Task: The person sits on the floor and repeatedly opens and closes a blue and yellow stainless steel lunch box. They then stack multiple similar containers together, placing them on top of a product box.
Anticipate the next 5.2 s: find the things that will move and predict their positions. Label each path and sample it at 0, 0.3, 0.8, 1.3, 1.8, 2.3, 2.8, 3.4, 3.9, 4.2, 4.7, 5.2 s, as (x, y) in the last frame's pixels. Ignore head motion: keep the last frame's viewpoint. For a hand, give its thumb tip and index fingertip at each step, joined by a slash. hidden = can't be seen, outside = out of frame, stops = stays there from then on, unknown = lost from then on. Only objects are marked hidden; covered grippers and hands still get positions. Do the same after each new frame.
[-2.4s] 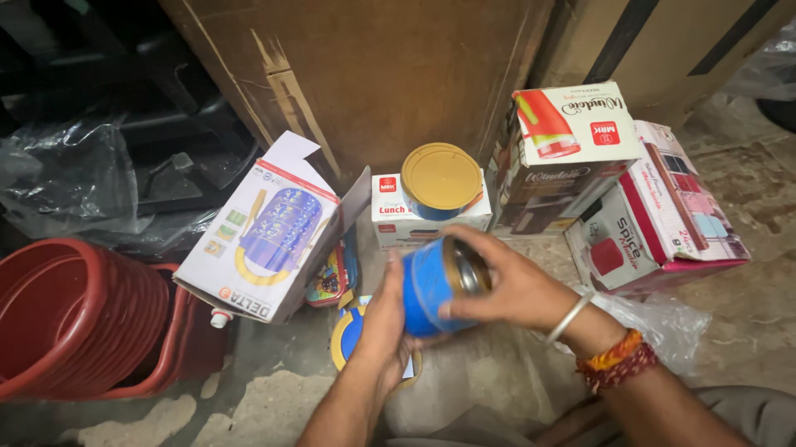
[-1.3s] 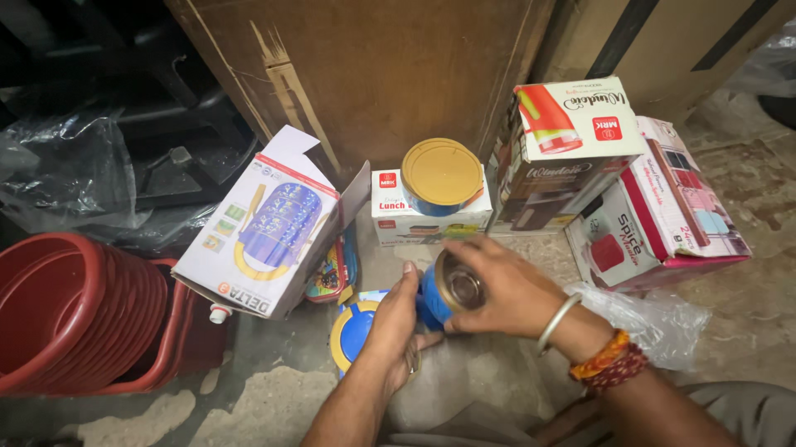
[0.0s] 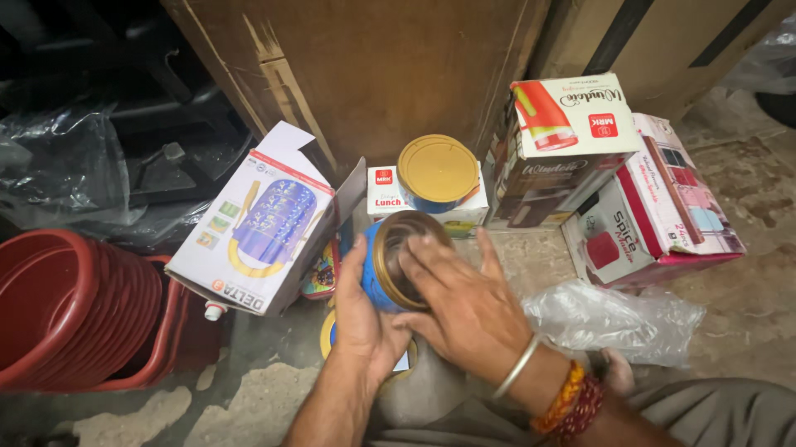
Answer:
blue steel-lined lunch container: (405, 262) (405, 278) (443, 294) (431, 296) (406, 278) (409, 283) (410, 284) (414, 277) (389, 271) (408, 285) stops
left hand: (358, 241)/(403, 233) (340, 233)/(395, 231) (392, 244)/(424, 250) (381, 248)/(415, 248) (349, 245)/(389, 241) (356, 244)/(403, 242) (363, 244)/(399, 244) (358, 238)/(390, 253) (326, 240)/(366, 236) (357, 246)/(397, 246) (351, 241)/(385, 238) (352, 243)/(390, 238)
right hand: (400, 316)/(406, 257) (417, 306)/(418, 295) (472, 223)/(454, 236) (447, 248)/(452, 217) (391, 360)/(371, 295) (377, 363)/(376, 286) (389, 330)/(394, 285) (400, 315)/(397, 279) (415, 332)/(420, 298) (385, 348)/(388, 267) (424, 292)/(431, 251) (408, 326)/(404, 262)

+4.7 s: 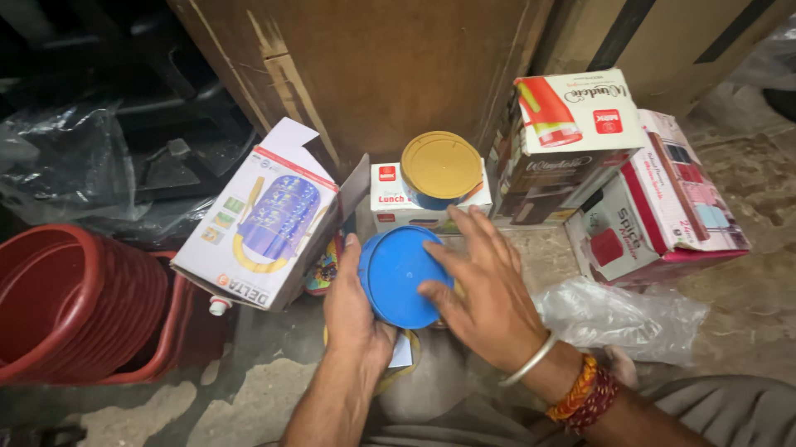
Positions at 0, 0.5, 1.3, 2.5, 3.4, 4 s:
blue steel-lined lunch container: (405, 277) (406, 279) (390, 272) (394, 271) (403, 262) (388, 293)
left hand: (350, 240)/(384, 237) (351, 242)/(389, 237) (333, 235)/(373, 232) (338, 235)/(371, 234) (345, 228)/(385, 226) (325, 252)/(388, 248)
right hand: (423, 290)/(430, 250) (407, 324)/(403, 260) (377, 363)/(371, 320) (394, 368)/(408, 259) (401, 348)/(392, 279) (402, 360)/(410, 279)

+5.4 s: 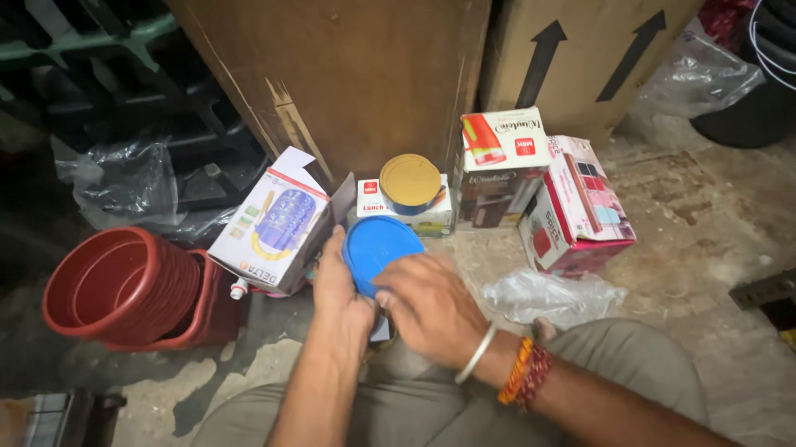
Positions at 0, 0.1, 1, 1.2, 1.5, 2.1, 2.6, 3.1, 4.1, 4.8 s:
blue steel-lined lunch container: (382, 256) (386, 256) (390, 267) (391, 258) (411, 300) (403, 288) (386, 277) (377, 258) (397, 275) (387, 257)
left hand: (336, 227)/(358, 224) (341, 226)/(367, 226) (346, 242)/(379, 240) (348, 247)/(389, 250) (382, 255)/(403, 270) (380, 244)/(394, 275) (365, 230)/(372, 262) (336, 220)/(367, 263) (354, 238)/(373, 275) (348, 218)/(380, 244)
right hand: (386, 301)/(380, 282) (382, 320)/(364, 279) (411, 284)/(413, 270) (395, 312)/(388, 270) (405, 256)/(406, 250) (399, 241)/(405, 249) (382, 230)/(388, 237) (373, 257)/(386, 227) (420, 229)/(397, 252) (401, 221)/(393, 208)

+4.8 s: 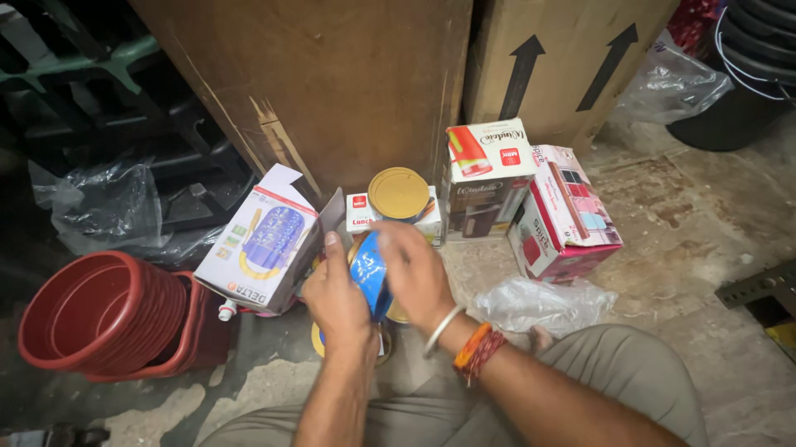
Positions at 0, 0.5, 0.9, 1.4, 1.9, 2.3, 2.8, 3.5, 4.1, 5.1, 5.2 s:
blue steel-lined lunch container: (371, 276) (369, 274) (377, 290) (376, 290) (386, 297) (380, 301) (374, 293) (386, 299) (384, 297) (383, 293) (389, 296)
left hand: (329, 239)/(363, 263) (331, 243)/(362, 259) (322, 244)/(353, 245) (345, 250)/(365, 288) (348, 261)/(367, 296) (331, 261)/(366, 264) (342, 258)/(369, 287) (340, 257)/(368, 260) (343, 259)/(364, 262) (338, 258)/(357, 257) (347, 260)/(367, 259)
right hand: (382, 239)/(373, 226) (364, 278)/(372, 234) (372, 329)/(366, 259) (387, 276)/(384, 253) (386, 258)/(384, 249) (381, 312)/(374, 269) (374, 304)/(378, 264) (414, 290)/(413, 294) (385, 302)/(395, 264) (402, 306)/(394, 262) (408, 282)/(401, 262)

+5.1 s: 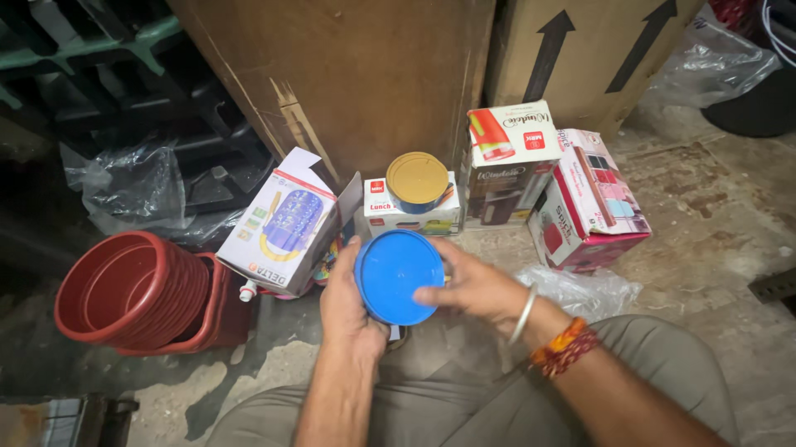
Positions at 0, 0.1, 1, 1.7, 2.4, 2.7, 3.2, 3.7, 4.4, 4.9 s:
blue steel-lined lunch container: (399, 277) (406, 280) (401, 280) (408, 275) (406, 265) (390, 258) (379, 256) (376, 256) stops
left hand: (355, 240)/(374, 240) (363, 242)/(384, 243) (360, 250)/(378, 243) (346, 255)/(368, 266) (349, 262)/(380, 244) (371, 263)/(391, 244) (329, 247)/(373, 233) (325, 248)/(368, 233) (323, 252)/(366, 238) (320, 254)/(361, 237)
right hand: (419, 290)/(411, 246) (425, 267)/(418, 246) (382, 282)/(427, 211) (438, 261)/(431, 263) (437, 283)/(437, 255) (397, 272)/(391, 265) (368, 301)/(358, 263) (367, 314)/(353, 280) (374, 314)/(374, 265) (371, 323)/(365, 287)

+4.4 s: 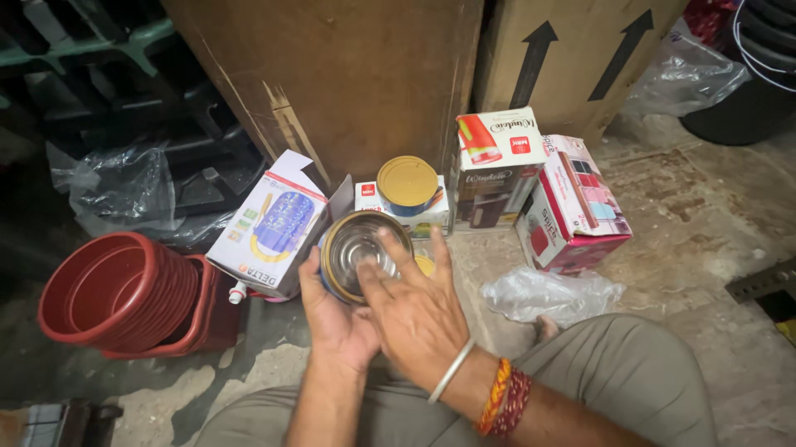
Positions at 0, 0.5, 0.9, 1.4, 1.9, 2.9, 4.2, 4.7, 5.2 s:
blue steel-lined lunch container: (366, 257) (362, 257) (365, 256) (359, 273) (366, 265) (397, 208) (398, 175) stops
round yellow lid: (422, 269) (422, 269) (422, 269) (422, 269) (422, 269) (422, 269) (386, 266) (382, 261) (357, 251)
left hand: (312, 253)/(355, 239) (309, 255)/(350, 238) (312, 251)/(359, 235) (308, 261)/(356, 246) (322, 250)/(355, 234) (311, 252)/(348, 253) (330, 268)/(352, 270) (330, 266)/(355, 271) (331, 262)/(364, 265)
right hand: (363, 312)/(362, 264) (359, 322)/(354, 286) (389, 311)/(383, 293) (393, 319)/(388, 298) (361, 321)/(369, 252) (411, 242)/(414, 224) (393, 319)/(393, 253) (393, 314)/(389, 252) (366, 312)/(375, 245)

